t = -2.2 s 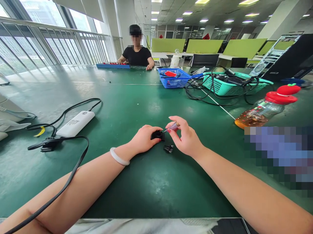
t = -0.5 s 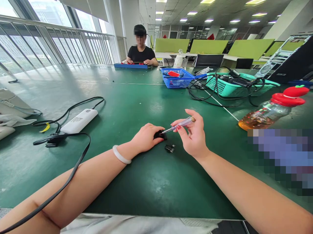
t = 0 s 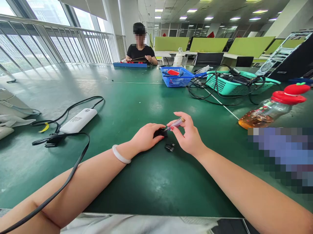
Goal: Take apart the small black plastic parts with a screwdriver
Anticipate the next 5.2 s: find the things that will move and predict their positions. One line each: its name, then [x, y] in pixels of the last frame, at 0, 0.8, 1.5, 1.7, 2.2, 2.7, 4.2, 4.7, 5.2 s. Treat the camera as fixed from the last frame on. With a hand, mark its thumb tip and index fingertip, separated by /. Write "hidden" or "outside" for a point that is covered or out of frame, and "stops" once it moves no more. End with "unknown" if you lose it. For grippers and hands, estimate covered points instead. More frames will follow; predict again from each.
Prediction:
small screwdriver with translucent handle: [175, 124] [185, 125] stops
black plastic housing: [160, 133] [159, 133] [166, 142] [168, 145] [153, 154] hidden hidden hidden hidden
black plastic insert with metal pins: [170, 148] [170, 148] [174, 153] [177, 155] [158, 165] [75, 159] hidden hidden hidden
left hand: [162, 137]/[166, 128] [154, 128]/[156, 127] [182, 164]/[175, 144] [186, 167]/[177, 149] [156, 167]/[162, 161] [70, 161]/[78, 153] [67, 152]/[71, 147] unknown
right hand: [172, 127]/[173, 115] [184, 121]/[187, 110] [181, 124]/[183, 112] [180, 125]/[182, 113] [180, 125]/[181, 113] [181, 124]/[180, 112] [182, 121]/[184, 110] stops

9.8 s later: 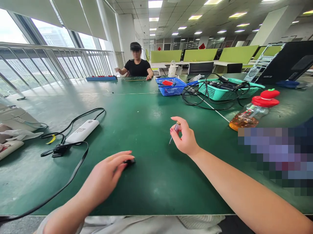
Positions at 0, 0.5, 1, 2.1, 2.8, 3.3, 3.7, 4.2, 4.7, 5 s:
small screwdriver with translucent handle: [174, 131] [174, 131] [169, 143] [154, 163] [168, 151] [169, 148] [166, 153] [165, 156] [166, 153] [167, 149]
black plastic housing: [130, 162] [157, 141] [155, 141] stops
left hand: [122, 162]/[129, 158] [155, 142]/[161, 133] [157, 144]/[158, 132] stops
right hand: [172, 130]/[171, 120] [171, 131]/[171, 119] [168, 144]/[166, 136] [153, 167]/[152, 169] [160, 147]/[156, 149] [161, 144]/[163, 148] [156, 151]/[163, 155] [155, 154]/[163, 156] [156, 152]/[164, 155] [159, 146]/[165, 150]

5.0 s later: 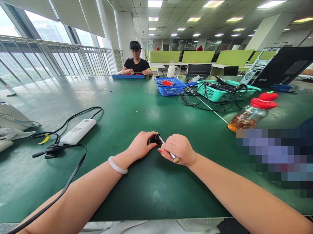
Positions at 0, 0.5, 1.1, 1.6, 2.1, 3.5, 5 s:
small screwdriver with translucent handle: [169, 150] [175, 137] [175, 133] [175, 134] [172, 137] [175, 141] [171, 143]
right hand: [160, 148]/[166, 152] [167, 133]/[170, 142] [169, 127]/[171, 138] [170, 125]/[173, 137] [165, 132]/[167, 140] [168, 133]/[175, 145] [162, 137]/[170, 147]

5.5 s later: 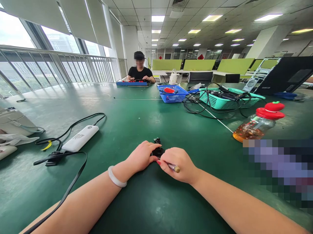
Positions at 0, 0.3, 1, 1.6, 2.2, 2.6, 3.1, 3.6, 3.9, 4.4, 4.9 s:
small screwdriver with translucent handle: [169, 164] [170, 156] [179, 148] [180, 148] [177, 139] [172, 140] [171, 143] [173, 145] [176, 145] [181, 149] [180, 150]
black plastic housing: [158, 152] [158, 152] [159, 153] [159, 151] [159, 153] [159, 153] [151, 146] hidden hidden hidden [136, 155]
black plastic insert with metal pins: [157, 140] [157, 140] [157, 140] [157, 140] [157, 140] [158, 141] [156, 142] [154, 144] [155, 148] [155, 151] [149, 172]
left hand: [157, 157]/[161, 146] [158, 158]/[162, 147] [158, 158]/[162, 147] [159, 155]/[162, 144] [150, 146]/[153, 143] [157, 149]/[158, 144] [154, 148]/[153, 144] [156, 151]/[156, 136] [157, 151]/[158, 144] [159, 153]/[159, 149] [151, 175]/[154, 173]
right hand: [160, 160]/[166, 167] [161, 151]/[168, 161] [173, 140]/[176, 152] [174, 139]/[176, 152] [171, 136]/[171, 142] [168, 140]/[166, 141] [166, 142]/[165, 144] [168, 141]/[167, 148] [173, 138]/[171, 148] [176, 139]/[178, 154] [176, 139]/[179, 155]

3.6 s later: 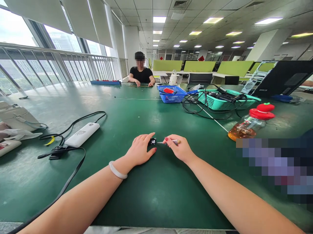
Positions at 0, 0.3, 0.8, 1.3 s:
small screwdriver with translucent handle: [170, 142] [173, 141] [176, 145] [176, 145]
black plastic insert with metal pins: [153, 141] [153, 144] [153, 147] [146, 166]
left hand: [154, 148]/[154, 134] [155, 148]/[156, 141] [157, 149]/[157, 146] [149, 169]/[151, 167]
right hand: [165, 137]/[164, 144] [170, 134]/[167, 145] [172, 135]/[174, 150] [172, 135]/[175, 150]

